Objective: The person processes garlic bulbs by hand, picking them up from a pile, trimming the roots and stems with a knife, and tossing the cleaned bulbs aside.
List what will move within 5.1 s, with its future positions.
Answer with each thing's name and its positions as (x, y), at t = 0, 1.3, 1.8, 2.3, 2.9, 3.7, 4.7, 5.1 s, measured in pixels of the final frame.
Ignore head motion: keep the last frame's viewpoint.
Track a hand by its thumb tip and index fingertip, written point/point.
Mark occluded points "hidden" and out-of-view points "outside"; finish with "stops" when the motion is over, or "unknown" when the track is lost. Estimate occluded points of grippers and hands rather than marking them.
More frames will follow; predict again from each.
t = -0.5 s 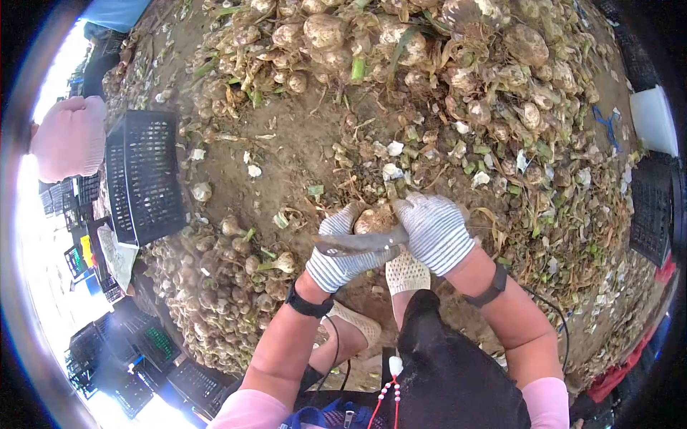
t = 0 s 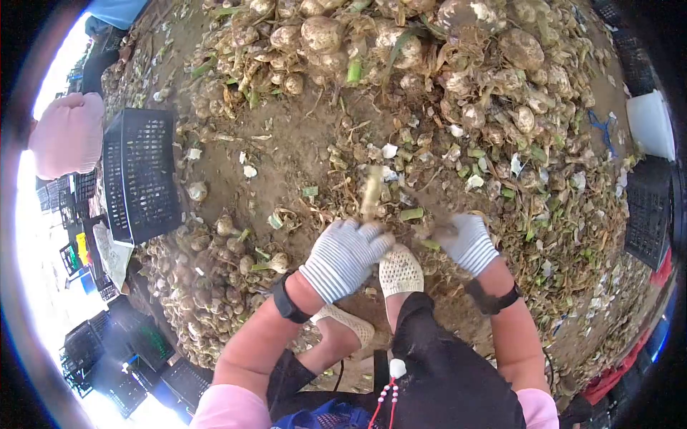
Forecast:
metal knife: (427, 212) (564, 267) (572, 199) (502, 206) (576, 222) (368, 263) (422, 231) (467, 235)
muddy garlic bulb: hidden hidden hidden (373, 192) (381, 194) (372, 244) (383, 252) (189, 289)
bunch of garlic trimmings: (381, 175) (528, 233) (501, 255) (561, 236) stops
left hand: (377, 261)/(388, 239) (509, 231)/(499, 183) (465, 257)/(459, 209) (382, 201)/(367, 184) (401, 204)/(375, 186) (378, 251)/(386, 229) (381, 281)/(393, 270) (200, 303)/(178, 281)
right hand: (435, 229)/(439, 226) (535, 263)/(533, 256) (549, 199)/(556, 193) (473, 230)/(471, 220) (553, 240)/(561, 232) (403, 248)/(404, 234) (421, 239)/(422, 234) (460, 244)/(463, 223)

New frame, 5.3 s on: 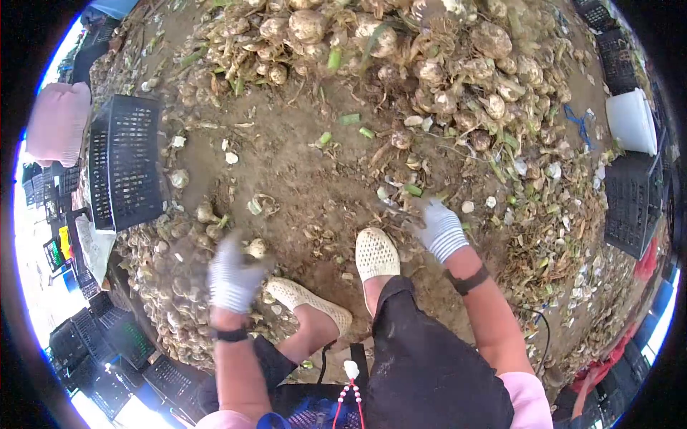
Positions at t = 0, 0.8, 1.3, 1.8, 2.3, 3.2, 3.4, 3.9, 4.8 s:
metal knife: (404, 213) (352, 236) (427, 196) (390, 220) (429, 189) (352, 214) (350, 222) (406, 200) (358, 144)
garlic bulb with green stem: (406, 217) (359, 218) (369, 252) (363, 246) (173, 228) hidden hidden hidden hidden
small purplish garlic bulb: (401, 139) (401, 139) (401, 139) (401, 139) (401, 139) (360, 196) (357, 207) (332, 215) hidden
left hand: (263, 261)/(243, 231) (343, 203)/(361, 201) (380, 267)/(375, 233) (358, 265)/(374, 257) (191, 230)/(157, 215) (370, 210)/(358, 177) (371, 227)/(356, 193) (351, 222)/(346, 193) (135, 218)/(142, 216)
right hand: (413, 225)/(418, 201) (388, 234)/(386, 221) (428, 199)/(430, 197) (390, 223)/(390, 220) (420, 217)/(423, 211) (386, 213)/(388, 195) (387, 216)/(386, 196) (399, 225)/(398, 218) (359, 168)/(359, 159)

